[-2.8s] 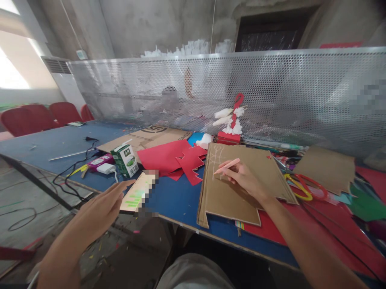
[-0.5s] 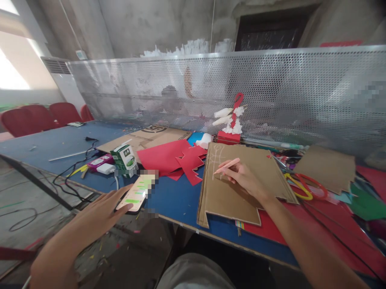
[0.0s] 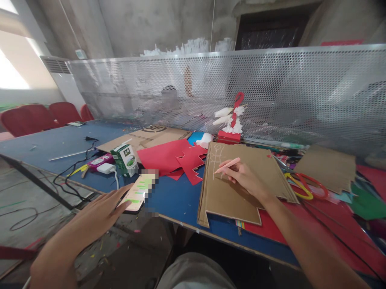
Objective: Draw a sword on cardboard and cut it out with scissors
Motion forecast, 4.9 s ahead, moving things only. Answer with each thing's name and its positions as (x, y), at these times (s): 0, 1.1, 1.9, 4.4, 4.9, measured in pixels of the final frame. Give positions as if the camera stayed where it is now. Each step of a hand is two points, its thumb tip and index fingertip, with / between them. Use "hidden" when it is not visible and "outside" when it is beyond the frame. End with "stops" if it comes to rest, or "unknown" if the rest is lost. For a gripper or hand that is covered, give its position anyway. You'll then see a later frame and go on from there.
pink marker pen: (228, 166) (228, 166) (228, 166) (233, 159) (232, 158)
left hand: (127, 202)/(132, 186) (120, 198)/(129, 198) (120, 199)/(129, 192) unknown
right hand: (222, 168)/(219, 168) (221, 168)/(219, 169) (222, 168)/(219, 169) (229, 160)/(230, 156) (228, 159)/(229, 159)

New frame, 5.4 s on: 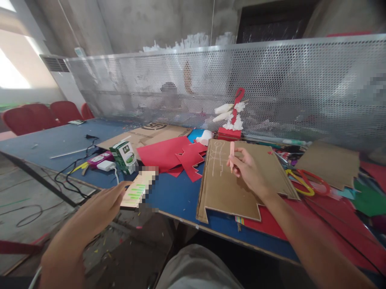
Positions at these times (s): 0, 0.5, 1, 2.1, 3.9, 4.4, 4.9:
left hand: (124, 191)/(131, 186) (123, 191)/(130, 186) (123, 192)/(131, 187) (119, 196)/(130, 189) (118, 196)/(128, 190) (126, 202)/(128, 185) (131, 196)/(132, 181)

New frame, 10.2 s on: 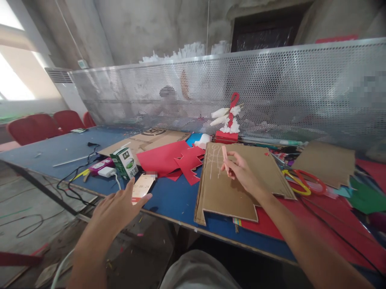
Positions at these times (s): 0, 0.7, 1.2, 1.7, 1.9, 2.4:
smartphone: (142, 188) (136, 195) (137, 194) (140, 192) stops
left hand: (146, 194)/(131, 180) (136, 210)/(130, 191) (131, 218)/(134, 201) (135, 192)/(137, 184) (133, 188)/(139, 179) (130, 188)/(139, 179)

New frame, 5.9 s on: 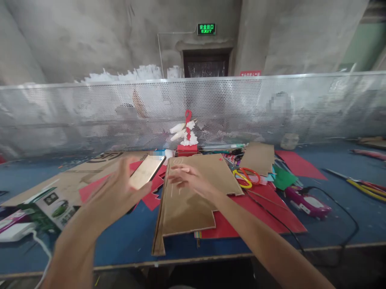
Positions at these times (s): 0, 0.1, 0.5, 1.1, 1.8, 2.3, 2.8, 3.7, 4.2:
smartphone: (147, 172) (161, 159) (213, 124) (204, 140) stops
pink marker pen: (180, 169) (183, 163) (221, 129) hidden hidden hidden (218, 135) (205, 178) (205, 180)
cardboard sheet with sword sketch: (192, 193) (192, 193) (192, 193) (196, 174) (194, 176) (192, 176) (190, 173) (199, 179) (201, 180)
left hand: (157, 175)/(143, 156) (165, 168)/(151, 150) (214, 131)/(209, 120) (188, 155)/(185, 156) (185, 155)/(183, 157) (183, 156)/(180, 158) (185, 152)/(179, 156) (189, 152)/(187, 157) (189, 152)/(187, 157)
right hand: (176, 170)/(172, 169) (181, 162)/(177, 162) (211, 129)/(216, 129) (206, 136)/(207, 137) (206, 138)/(207, 139) (209, 137)/(209, 138) (212, 133)/(212, 133) (195, 181)/(198, 186) (195, 183)/(198, 188)

